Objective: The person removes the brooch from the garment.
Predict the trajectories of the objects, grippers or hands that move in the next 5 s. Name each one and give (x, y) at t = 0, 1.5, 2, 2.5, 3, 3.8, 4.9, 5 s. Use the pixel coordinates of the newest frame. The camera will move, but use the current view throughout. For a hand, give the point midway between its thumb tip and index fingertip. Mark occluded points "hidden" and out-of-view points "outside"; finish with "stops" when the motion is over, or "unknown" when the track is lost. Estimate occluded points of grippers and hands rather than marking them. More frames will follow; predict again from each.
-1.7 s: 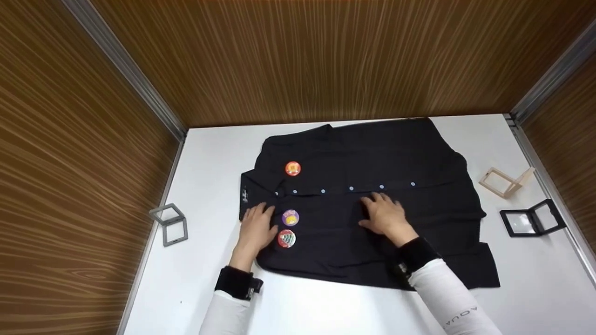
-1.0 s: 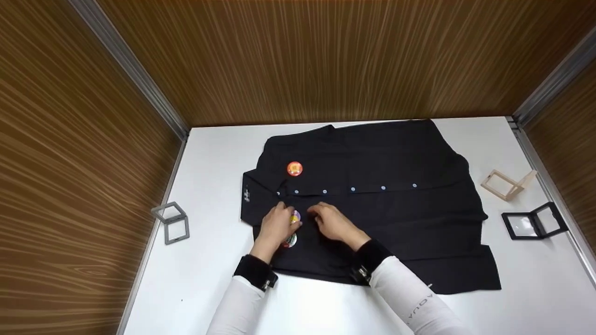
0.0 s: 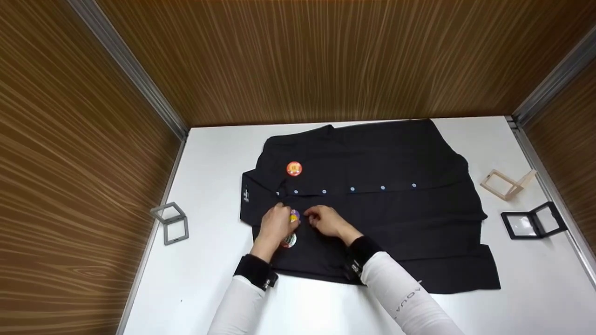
right hand: (314, 216) (312, 217) (312, 218) (309, 216) (300, 206) stops

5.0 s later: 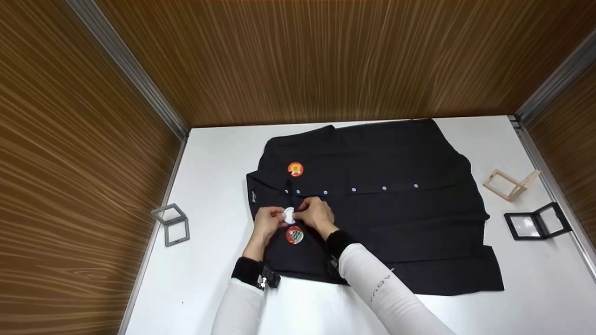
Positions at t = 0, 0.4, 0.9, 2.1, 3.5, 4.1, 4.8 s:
right hand: (301, 211) (301, 211) (300, 211) (301, 212) (301, 213) (304, 214) (312, 217)

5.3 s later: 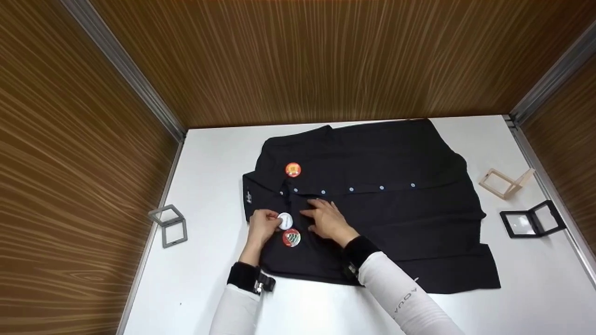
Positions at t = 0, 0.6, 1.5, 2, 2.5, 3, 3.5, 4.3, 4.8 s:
purple and yellow round brooch: (284, 221) (275, 225) (285, 209) (300, 205) (303, 207) stops
left hand: (285, 216) (276, 221) (286, 205) (300, 201) (303, 202) stops
right hand: (311, 218) (311, 218) (308, 205) stops

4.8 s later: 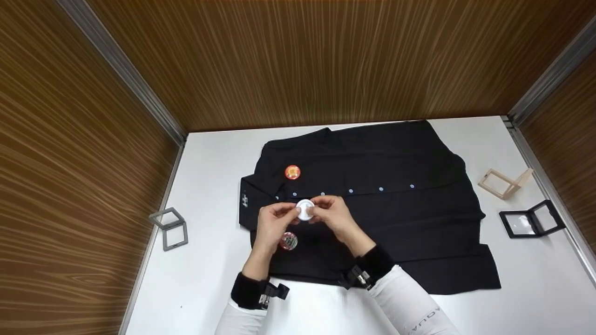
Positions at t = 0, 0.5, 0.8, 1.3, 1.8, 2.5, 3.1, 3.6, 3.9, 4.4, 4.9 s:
purple and yellow round brooch: (304, 209) (303, 212) (298, 213) (275, 216) (247, 222) (186, 234) (173, 234) (171, 234) (172, 233) (177, 231) (177, 231)
left hand: (304, 205) (301, 208) (296, 209) (274, 213) (248, 218) (188, 233) (180, 233) (181, 234) (181, 235) (188, 233) (189, 233)
right hand: (311, 207) (310, 209) (309, 209) (309, 215) (317, 219) (334, 222) stops

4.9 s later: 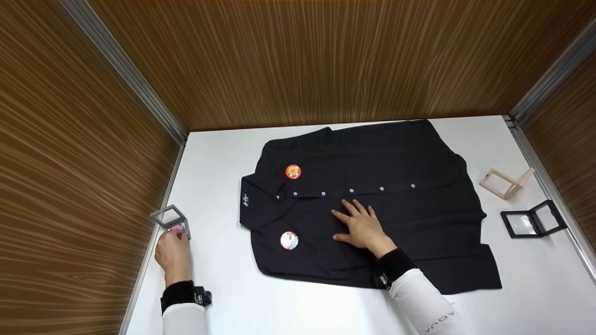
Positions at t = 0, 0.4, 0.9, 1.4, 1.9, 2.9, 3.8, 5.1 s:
purple and yellow round brooch: (178, 230) (178, 230) (181, 224) (181, 224) (181, 224) (181, 224) (181, 224) (190, 223)
grey hinged display case: (173, 222) (173, 222) (173, 222) (178, 222) (178, 223) (181, 223) (184, 220) (190, 223)
left hand: (190, 233) (189, 233) (176, 224) (179, 209) (182, 214) (194, 229) (202, 229) (200, 217)

